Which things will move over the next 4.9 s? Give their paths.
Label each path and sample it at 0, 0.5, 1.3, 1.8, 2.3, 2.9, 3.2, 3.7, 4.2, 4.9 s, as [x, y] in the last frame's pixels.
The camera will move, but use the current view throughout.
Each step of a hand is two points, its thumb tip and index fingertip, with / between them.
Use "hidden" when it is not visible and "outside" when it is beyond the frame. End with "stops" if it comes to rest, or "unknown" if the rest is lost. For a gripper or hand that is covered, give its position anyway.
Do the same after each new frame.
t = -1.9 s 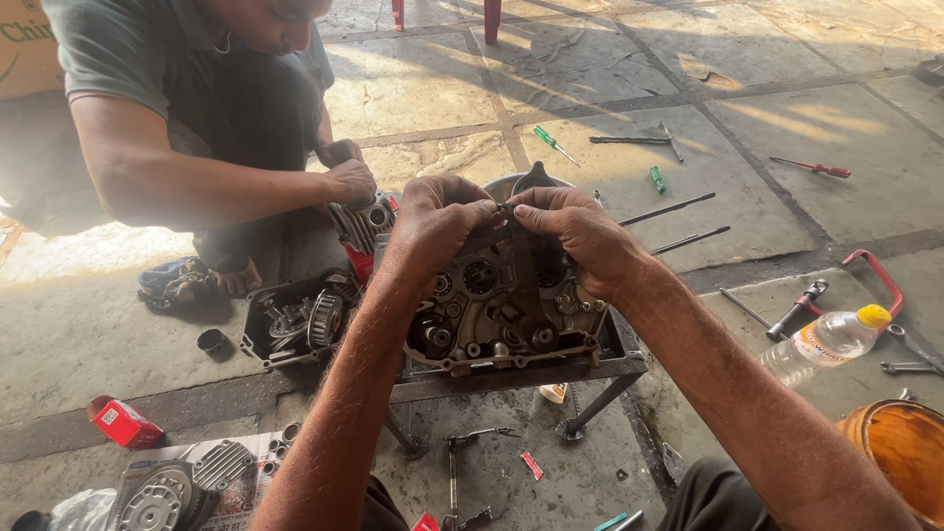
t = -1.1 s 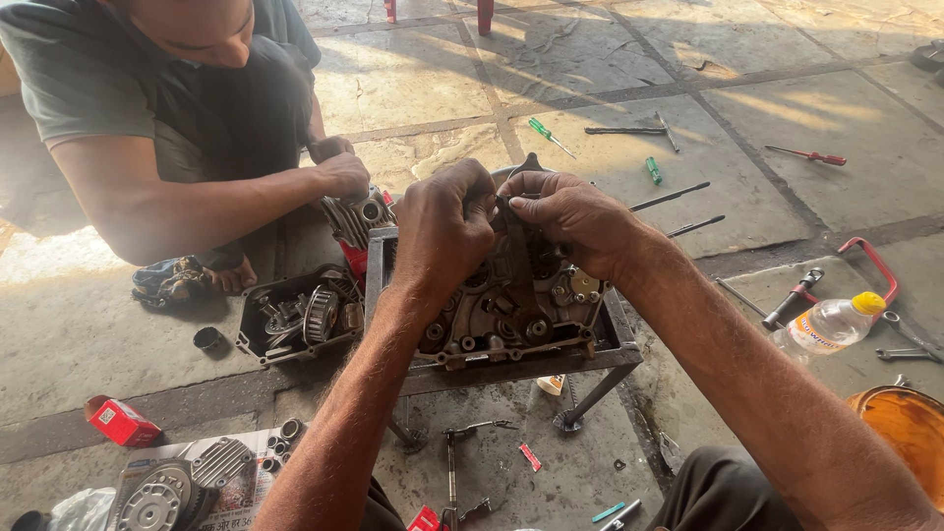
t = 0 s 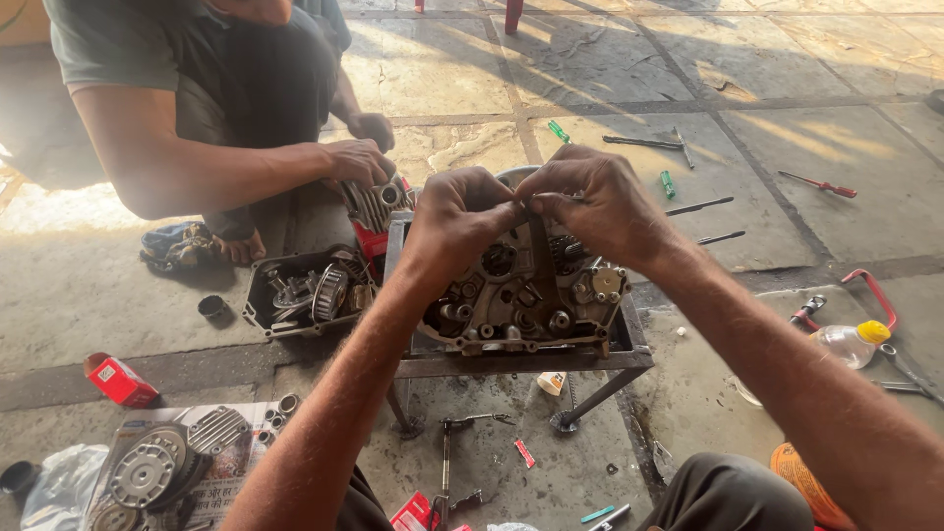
left hand: [516, 209]/[513, 203] [515, 226]/[499, 157] [504, 196]/[491, 158] [497, 185]/[497, 169] [496, 193]/[501, 185] [495, 212]/[504, 191] [522, 214]/[529, 210] [520, 204]/[525, 204] [524, 206]/[515, 208] [529, 191]/[514, 191]
right hand: [534, 205]/[520, 205] [530, 198]/[524, 195] [525, 203]/[527, 195] [521, 189]/[519, 189] [525, 196]/[521, 193] [527, 207]/[528, 207] [526, 206]/[522, 202] [555, 193]/[542, 172] [548, 210]/[539, 196] [546, 207]/[536, 194]

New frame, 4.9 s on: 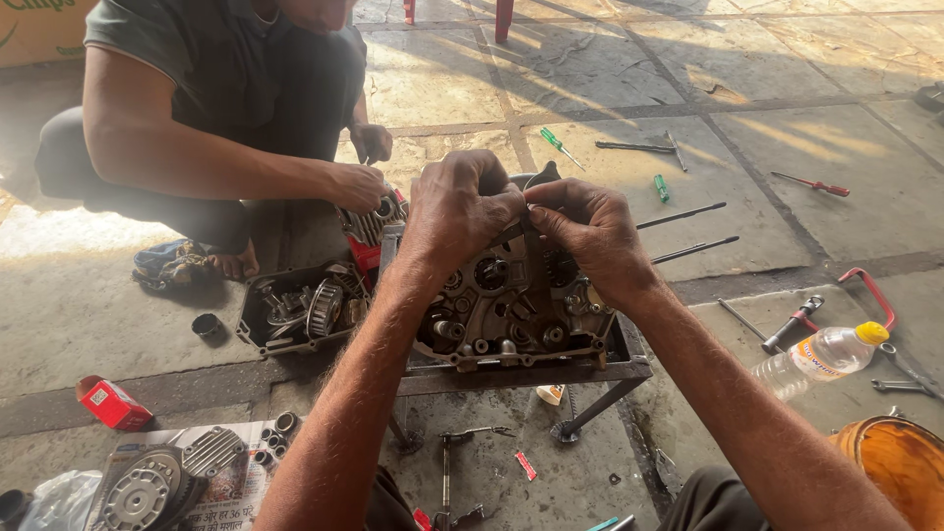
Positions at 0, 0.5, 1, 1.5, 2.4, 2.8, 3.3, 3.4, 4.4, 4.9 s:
left hand: [517, 198]/[502, 198] [507, 206]/[505, 225] [501, 193]/[501, 192] [496, 199]/[490, 197] [494, 199]/[499, 193] [484, 196]/[492, 201] [496, 203]/[500, 196] [499, 213]/[500, 204] [509, 228]/[504, 230] [506, 223]/[507, 226]
right hand: [534, 214]/[524, 201] [534, 219]/[524, 202] [538, 192]/[530, 184] [530, 179]/[525, 191] [514, 189]/[510, 182] [507, 185]/[505, 181] [511, 181]/[512, 183] [515, 186]/[518, 190] [499, 209]/[513, 206] [509, 205]/[521, 214]

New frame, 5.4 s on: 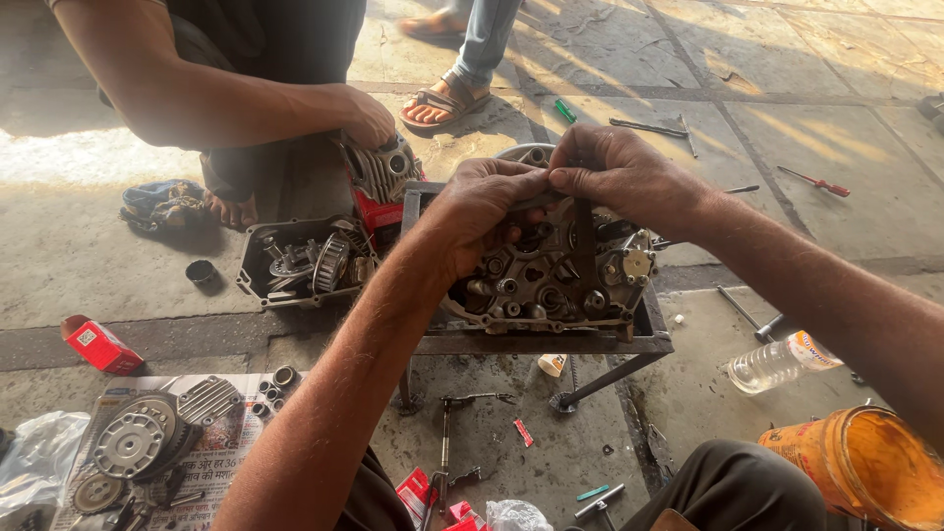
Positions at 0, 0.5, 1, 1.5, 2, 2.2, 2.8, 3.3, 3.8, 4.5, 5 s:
gear shift shaft with dark lever arm: [583, 242] [587, 242] [584, 239] [582, 257] [578, 261] [578, 256] [582, 242] stops
left hand: [547, 171]/[558, 184] [552, 171]/[557, 179] [559, 171]/[558, 182] [560, 169]/[555, 176] [557, 171]/[556, 190] [555, 169]/[555, 189] [564, 172]/[555, 195] [558, 171]/[553, 191] [560, 171]/[551, 192] [559, 160]/[556, 177] [560, 162]/[552, 142]
right hand: [557, 176]/[559, 181] [562, 181]/[565, 178] [601, 183]/[593, 176] [567, 203]/[569, 187] [563, 199]/[574, 187] [562, 191]/[571, 186] [561, 179]/[577, 186] [575, 187]/[576, 179] [574, 191]/[576, 180] [571, 183]/[577, 155] [570, 175]/[572, 157]

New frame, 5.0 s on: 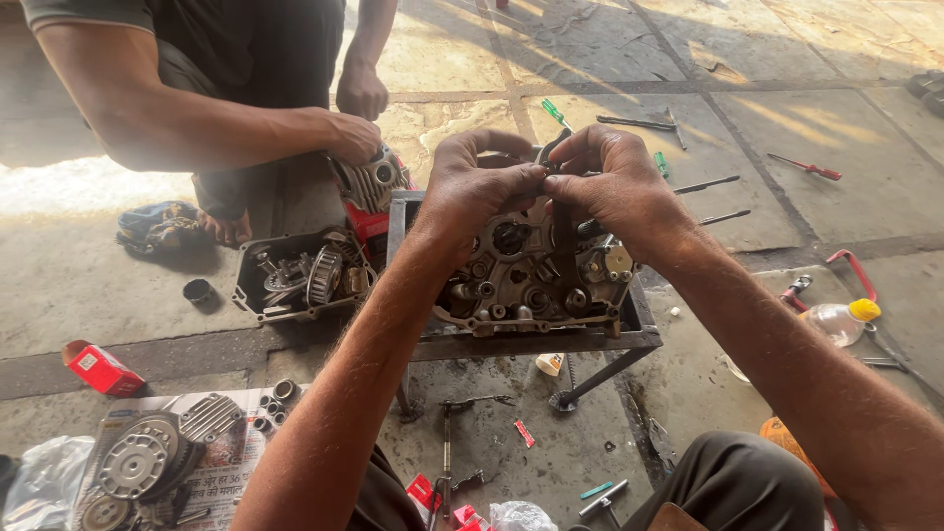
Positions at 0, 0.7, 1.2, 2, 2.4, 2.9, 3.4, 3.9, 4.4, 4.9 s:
gear shift shaft with dark lever arm: [563, 239] [564, 240] [563, 238] [568, 239] [569, 236] [592, 233] [661, 370] [577, 518] [500, 494] [494, 474]
left hand: [537, 168]/[529, 149] [540, 175]/[495, 144] [539, 173]/[498, 145] [547, 174]/[505, 146] [547, 172]/[512, 145] [572, 153]/[537, 121] [656, 290]/[611, 227] [611, 463]/[599, 418] [523, 418]/[528, 385] [490, 446]/[477, 400]
right hand: [548, 180]/[550, 163] [559, 176]/[554, 161] [557, 175]/[553, 160] [534, 303]/[579, 255] [548, 305]/[569, 265] [562, 305]/[579, 249] [578, 470]/[634, 407] [614, 507]/[609, 468] [548, 441]/[546, 429] [495, 399]/[495, 393]

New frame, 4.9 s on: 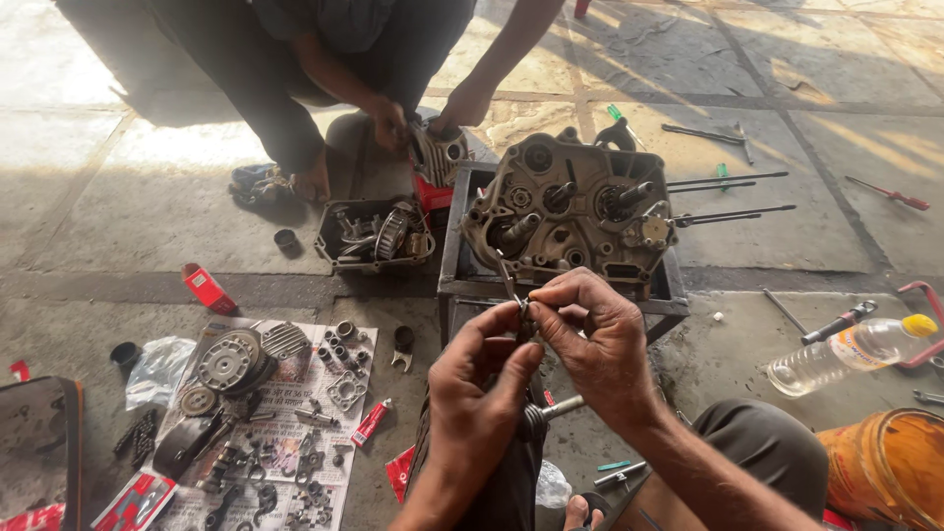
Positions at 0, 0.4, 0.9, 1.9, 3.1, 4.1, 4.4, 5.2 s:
gear shift shaft with dark lever arm: [527, 369] [531, 370] [543, 393] [551, 417] [585, 447] [562, 420] [584, 432] [535, 434]
left hand: [526, 342]/[519, 309] [530, 342]/[535, 314] [543, 348]/[566, 351] [570, 375]/[581, 369] [607, 400]/[620, 410] [569, 386]/[585, 389] [593, 385]/[610, 388] [549, 385]/[561, 385]
right hand: [534, 312]/[535, 307] [544, 327]/[550, 319] [566, 350]/[568, 342] [598, 370]/[591, 363] outside/[673, 522] outside outside [840, 406]/[839, 392]

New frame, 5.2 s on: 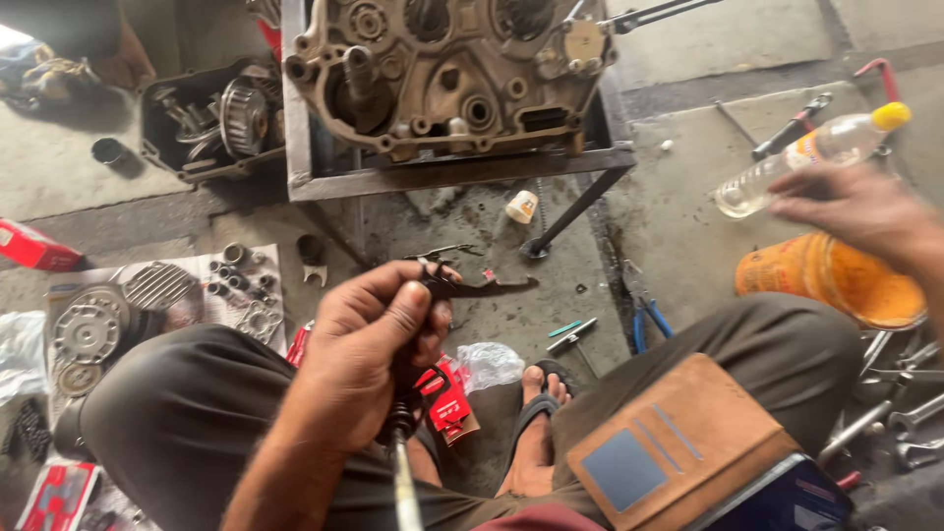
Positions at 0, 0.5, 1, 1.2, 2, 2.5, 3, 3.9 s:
gear shift shaft with dark lever arm: [413, 347] [453, 332] [446, 351] [404, 340] [370, 340] [377, 331] [382, 336] [350, 331]
blue-handled pliers: [642, 305] [642, 305] [712, 312] [743, 315] [480, 336] [473, 325] [460, 325] [427, 330]
left hand: [420, 286]/[439, 281] [462, 272]/[480, 271] [459, 279]/[472, 267] [424, 276]/[437, 263] [376, 273]/[391, 251] [384, 265]/[403, 247] [380, 273]/[388, 246] [363, 265]/[348, 292]
right hand: [769, 221]/[770, 207] [674, 269]/[681, 258] [726, 260]/[727, 244] [689, 285]/[680, 265] [533, 386]/[536, 329] [508, 373]/[504, 344] [500, 372]/[501, 359] [512, 362]/[503, 335]

